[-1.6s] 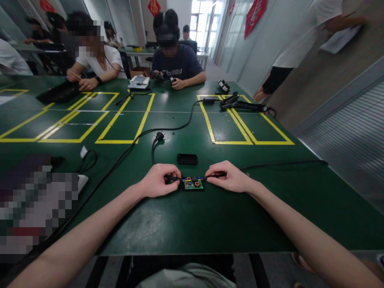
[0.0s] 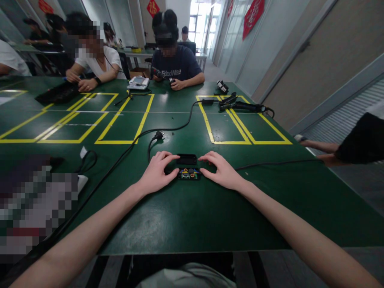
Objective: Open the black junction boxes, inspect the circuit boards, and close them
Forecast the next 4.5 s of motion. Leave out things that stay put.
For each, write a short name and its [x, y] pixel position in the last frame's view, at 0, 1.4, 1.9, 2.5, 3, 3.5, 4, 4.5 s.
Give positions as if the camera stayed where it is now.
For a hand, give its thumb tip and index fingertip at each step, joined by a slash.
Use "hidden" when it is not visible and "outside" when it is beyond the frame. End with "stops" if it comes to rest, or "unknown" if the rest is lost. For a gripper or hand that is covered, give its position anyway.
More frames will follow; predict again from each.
green circuit board with black power cord: [189, 173] [190, 176] [188, 176] [191, 178] [196, 172] [283, 132] [263, 146] [269, 144]
black junction box base: [189, 176] [190, 179] [188, 179] [191, 181] [196, 175] [283, 135] [267, 150] [267, 149]
black junction box lid: [187, 159] [189, 172] [187, 173] [191, 175] [196, 169] [284, 130] [271, 141] hidden
left hand: [177, 169]/[180, 161] [176, 177]/[184, 171] [182, 182]/[182, 177] [191, 184]/[188, 175] [188, 181]/[192, 160] [181, 174]/[187, 165] [181, 174]/[185, 172] [181, 174]/[185, 172]
right hand: [201, 170]/[197, 163] [202, 172]/[196, 173] [197, 183]/[196, 178] [194, 184]/[191, 175] [201, 172]/[199, 167] [282, 131]/[292, 130] [274, 141]/[271, 146] [261, 146]/[268, 144]

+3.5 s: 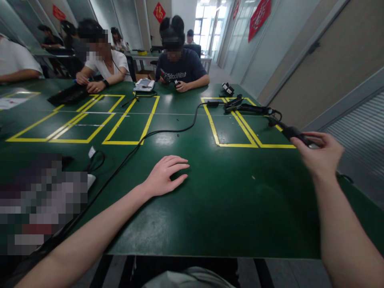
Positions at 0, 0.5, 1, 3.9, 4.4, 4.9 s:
green circuit board with black power cord: [293, 135] [271, 150] [277, 148] [274, 151] [256, 146] [246, 144]
black junction box base: [292, 138] [275, 154] [275, 152] [269, 154] [250, 151] [240, 149]
black junction box lid: [293, 133] [279, 145] hidden [268, 147] [252, 142] [243, 140]
left hand: [186, 175]/[192, 167] [186, 176]/[190, 174] [186, 176]/[190, 174] [187, 177]/[189, 178] stops
right hand: [291, 134]/[301, 133] [282, 145]/[278, 149] [268, 149]/[275, 147] [199, 270]/outside unknown

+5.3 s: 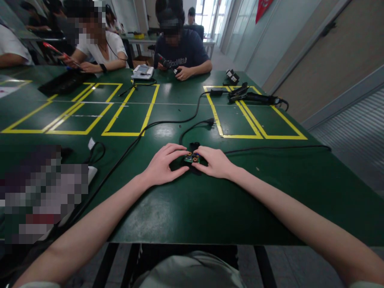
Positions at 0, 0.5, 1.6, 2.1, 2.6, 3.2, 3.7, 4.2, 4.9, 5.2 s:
green circuit board with black power cord: [192, 158] [188, 165] [192, 157] [191, 157] [192, 157] [192, 157] [191, 157] [191, 156] [191, 161] [191, 162]
black junction box base: [195, 168] [188, 181] [192, 167] stops
black junction box lid: [194, 146] [184, 156] [190, 148] stops
left hand: [188, 168]/[190, 157] [186, 176]/[186, 163] [178, 159]/[185, 155] [179, 156]/[180, 156] [187, 165]/[185, 145] [185, 167]/[186, 148] [177, 158]/[177, 155] [176, 152]/[175, 159] [177, 160]/[176, 162] [178, 157]/[175, 163]
right hand: [193, 164]/[193, 158] [190, 171]/[191, 166] [194, 162]/[193, 155] [193, 163]/[193, 153] [196, 165]/[193, 148] [200, 165]/[197, 148] [211, 158]/[214, 159] [213, 155]/[216, 163] [211, 160]/[212, 166] [206, 156]/[207, 165]

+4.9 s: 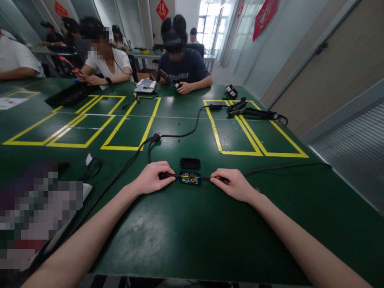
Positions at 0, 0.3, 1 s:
left hand: [175, 177]/[174, 179] [176, 174]/[173, 180] [182, 176]/[181, 164]
right hand: [211, 179]/[211, 184] [205, 174]/[206, 182] [202, 173]/[201, 167]

